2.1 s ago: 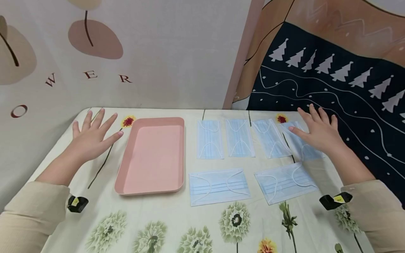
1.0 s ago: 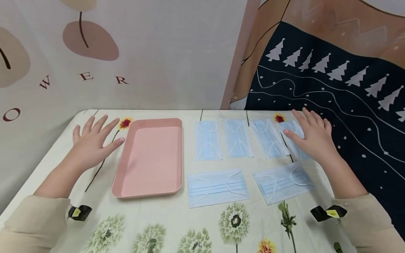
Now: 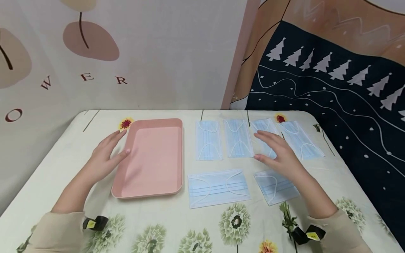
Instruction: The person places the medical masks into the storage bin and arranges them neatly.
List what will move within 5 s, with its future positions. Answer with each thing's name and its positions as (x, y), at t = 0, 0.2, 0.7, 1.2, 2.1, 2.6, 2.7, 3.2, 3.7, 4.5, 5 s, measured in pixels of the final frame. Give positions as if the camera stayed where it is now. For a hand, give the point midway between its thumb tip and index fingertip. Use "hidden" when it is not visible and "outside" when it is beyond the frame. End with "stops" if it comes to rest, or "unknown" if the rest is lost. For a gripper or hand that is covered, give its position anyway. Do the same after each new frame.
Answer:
light blue medical mask: (218, 188) (218, 188) (218, 188) (218, 188) (218, 188) (218, 189) (218, 190) (218, 191) (218, 181) (200, 151) (181, 144)
left hand: (120, 140) (121, 141) (122, 147) (120, 149) (119, 154) stops
right hand: (249, 145) (239, 153) (218, 167) (212, 176) (214, 179) (214, 178) (214, 178) (214, 176) (218, 167) (207, 145) (188, 143)

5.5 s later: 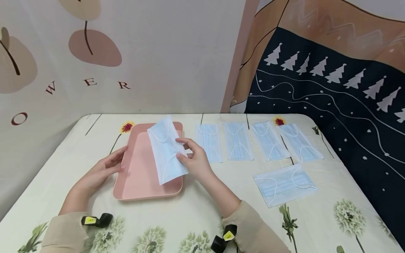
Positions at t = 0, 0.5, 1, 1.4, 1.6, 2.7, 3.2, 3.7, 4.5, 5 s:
light blue medical mask: (168, 150) (158, 153) (152, 154) (152, 158) (151, 161) (148, 165) stops
right hand: (170, 148) (158, 150) (151, 149) (149, 153) (150, 155) (148, 166) (146, 160) (162, 151) (198, 131) (211, 132)

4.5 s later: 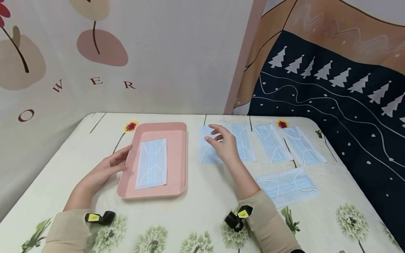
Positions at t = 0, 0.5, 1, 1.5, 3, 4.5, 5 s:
light blue medical mask: (211, 145) (211, 145) (211, 145) (212, 145) (211, 142) (202, 134) (180, 140)
right hand: (201, 132) (214, 133) (215, 138) (214, 141) (212, 136) (201, 130) (179, 136)

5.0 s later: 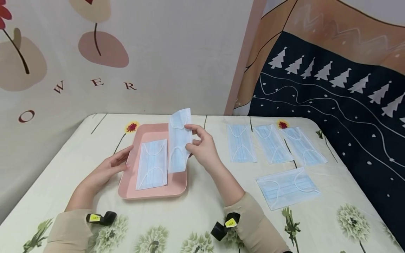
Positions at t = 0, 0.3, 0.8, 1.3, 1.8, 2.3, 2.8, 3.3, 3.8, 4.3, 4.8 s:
light blue medical mask: (180, 141) (167, 147) (151, 155) (148, 158) (149, 161) (150, 161) (156, 163) stops
right hand: (180, 136) (168, 143) (152, 148) (146, 151) (152, 155) (153, 156) (159, 156) (159, 156) (159, 157) (157, 158) (152, 156)

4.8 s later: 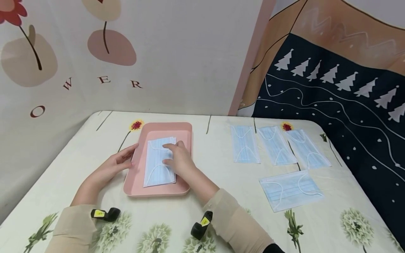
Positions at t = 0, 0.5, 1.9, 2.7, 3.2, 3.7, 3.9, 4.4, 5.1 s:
light blue medical mask: (245, 144) (245, 144) (245, 144) (245, 144) (245, 144) (242, 143) (241, 142) (237, 136) (220, 134)
right hand: (157, 154) (162, 147) (235, 122) (245, 139) (249, 140) (246, 140) (244, 135) (237, 128) (219, 127)

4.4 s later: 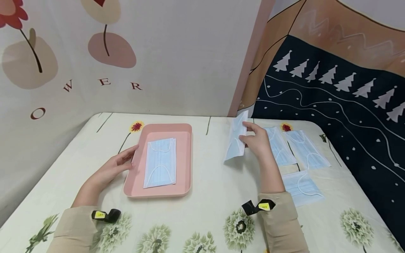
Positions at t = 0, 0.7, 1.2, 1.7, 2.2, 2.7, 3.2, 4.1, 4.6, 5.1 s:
light blue medical mask: (237, 137) (220, 135) (196, 139) (178, 145) (167, 150) (163, 153) (160, 156) (158, 162) stops
right hand: (236, 129) (218, 128) (196, 134) (178, 140) (166, 144) (162, 146) (159, 150) (160, 156) stops

